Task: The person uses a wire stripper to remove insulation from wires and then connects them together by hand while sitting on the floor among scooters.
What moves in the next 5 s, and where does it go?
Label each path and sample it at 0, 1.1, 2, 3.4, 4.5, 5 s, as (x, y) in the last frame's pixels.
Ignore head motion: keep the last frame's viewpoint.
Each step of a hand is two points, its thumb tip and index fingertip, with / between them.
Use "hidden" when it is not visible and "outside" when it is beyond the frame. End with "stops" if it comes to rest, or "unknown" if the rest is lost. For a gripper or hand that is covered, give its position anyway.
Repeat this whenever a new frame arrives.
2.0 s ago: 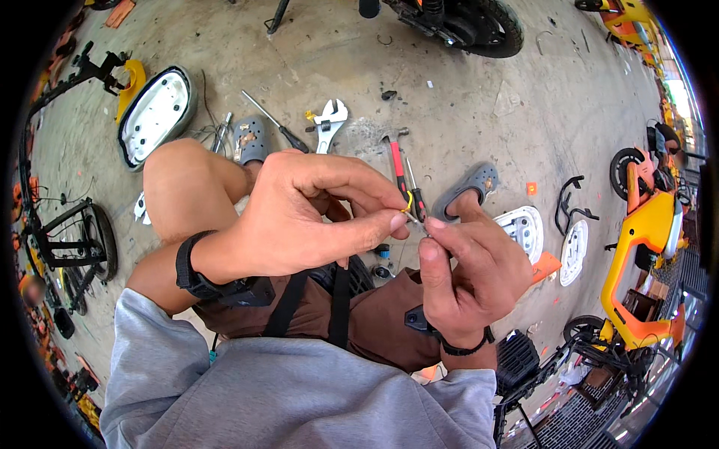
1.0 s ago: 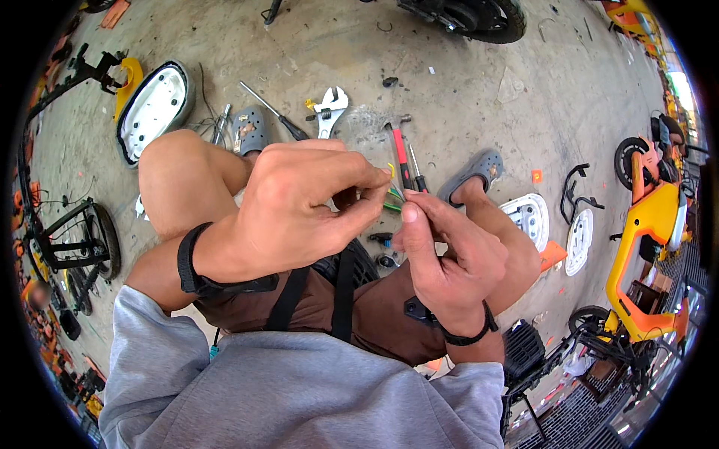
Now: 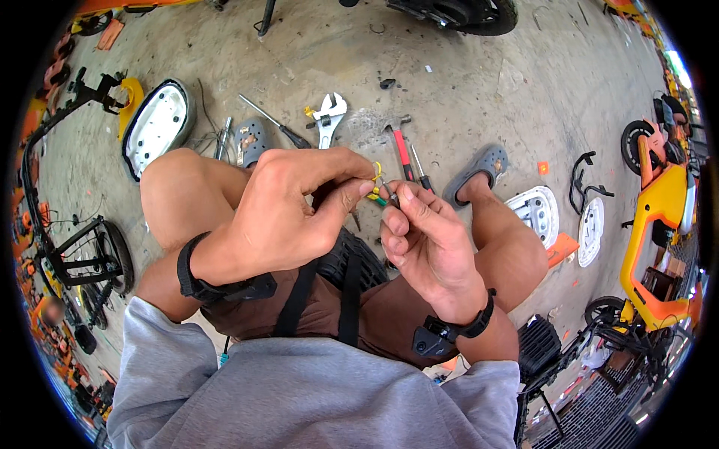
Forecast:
short yellow wire: (377, 172) (389, 204) (380, 223) (350, 206) (384, 195) (394, 173)
small black-handled pick tool: (392, 198) hidden (431, 250) (448, 252) (427, 248) (430, 241)
left hand: (361, 186)/(365, 180) (362, 218)/(372, 205) (367, 234)/(369, 234) (366, 221)/(378, 222) (377, 217)/(377, 210) (375, 224)/(398, 193)
right hand: (415, 187)/(386, 187) (417, 212)/(399, 195) (383, 227)/(396, 216) (390, 230)/(398, 212) (376, 230)/(385, 215) (391, 205)/(387, 201)

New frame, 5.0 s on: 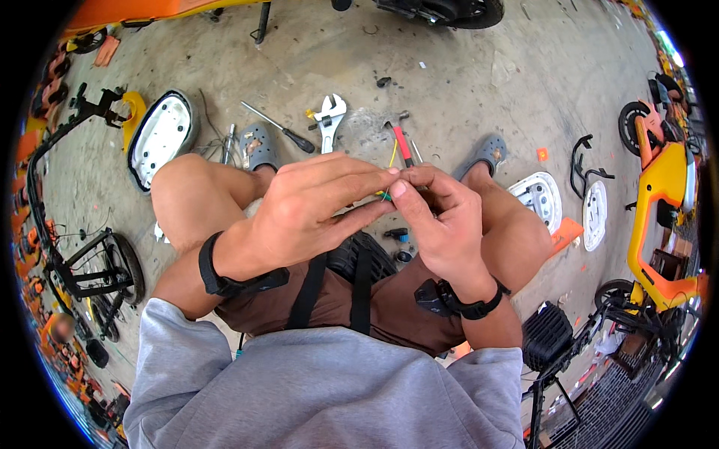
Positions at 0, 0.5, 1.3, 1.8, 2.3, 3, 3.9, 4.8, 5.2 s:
short yellow wire: (393, 157) (388, 180) (396, 164) (397, 176) (395, 195) (388, 184) (390, 203) (387, 212) (388, 197)
small black-handled pick tool: (432, 219) (434, 213) (439, 212) (438, 211) (437, 221) (438, 215) (434, 226) (425, 233) (450, 232)
left hand: (379, 205)/(398, 173) (368, 192)/(379, 176) (374, 187)/(377, 174) (370, 201)/(380, 193) (368, 219)/(378, 214) (364, 213)/(375, 207) (364, 222)/(373, 228) (361, 237)/(371, 238) (357, 215)/(365, 221)
right hand: (393, 186)/(389, 184) (389, 193)/(398, 183) (390, 190)/(400, 174) (395, 198)/(407, 190) (395, 223)/(408, 210) (391, 220)/(401, 200) (388, 232)/(399, 216) (387, 239)/(401, 224) (398, 233)/(408, 214)

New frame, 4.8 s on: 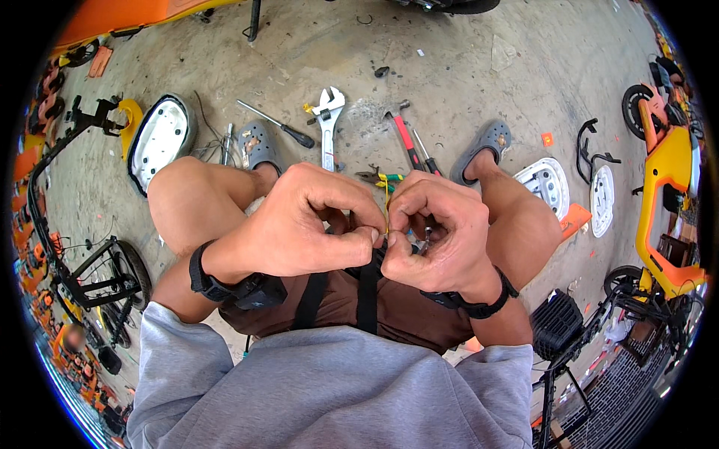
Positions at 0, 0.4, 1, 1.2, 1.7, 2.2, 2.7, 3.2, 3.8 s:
short yellow wire: (388, 209) (387, 193) (381, 188) (383, 190) (391, 202) (381, 197) (388, 196) (402, 178) (386, 191)
small black-handled pick tool: (429, 230) (455, 229) (445, 227) (442, 229) (432, 239) (458, 228) hidden hidden hidden
left hand: (361, 236)/(372, 237) (355, 214)/(364, 220) (367, 222)/(375, 214) (362, 220)/(365, 216) (370, 232)/(370, 238) (366, 235)/(369, 239) (367, 226)/(363, 216) (361, 193)/(365, 188) (364, 198)/(369, 186)
right hand: (389, 237)/(403, 222) (400, 231)/(410, 211) (392, 221)/(402, 205) (392, 219)/(402, 205) (389, 231)/(397, 223) (406, 220)/(417, 209) (393, 204)/(392, 176) (410, 180)/(403, 174) (390, 200)/(396, 179)

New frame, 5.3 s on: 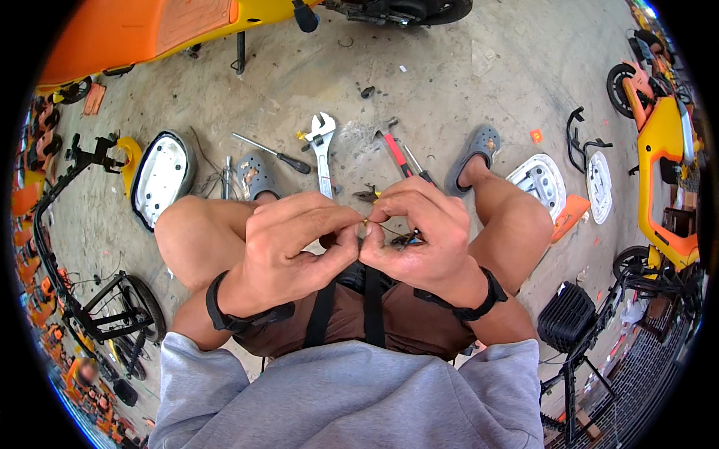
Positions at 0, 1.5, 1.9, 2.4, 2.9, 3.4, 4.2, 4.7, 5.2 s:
short yellow wire: (366, 221) (375, 209) (370, 207) (376, 215) (372, 207) (372, 227) (360, 247) (363, 238) (392, 190)
small black-handled pick tool: (413, 237) (429, 227) (432, 226) (430, 221) (417, 227) (419, 235) hidden hidden hidden
left hand: (349, 226)/(355, 216) (351, 220)/(362, 209) (347, 217)/(353, 214) (344, 211)/(352, 198) (336, 214)/(347, 199) (338, 241)/(338, 236) (345, 248)/(339, 261) (342, 243)/(330, 251) (330, 190)/(344, 182)
right hand: (376, 225)/(383, 214) (383, 212)/(370, 198) (392, 207)/(379, 193) (385, 222)/(373, 190) (375, 219)/(368, 200) (381, 234)/(376, 218) (380, 246)/(379, 242) (382, 235)/(381, 232) (391, 202)/(380, 201)

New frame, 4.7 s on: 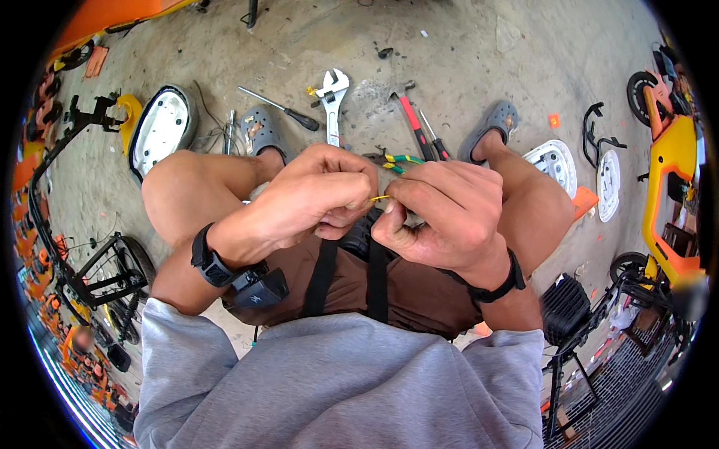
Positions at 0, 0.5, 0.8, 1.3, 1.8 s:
short yellow wire: (382, 198) (420, 147) (397, 144) (398, 154) (398, 154)
left hand: (358, 202)/(343, 210) (351, 137)/(366, 132) (393, 153)/(408, 137) (390, 165)/(392, 150) (387, 163)/(395, 146)
right hand: (403, 197)/(403, 193) (418, 160)/(405, 158) (397, 170)/(384, 169) (418, 161)/(412, 138) (403, 168)/(408, 150)

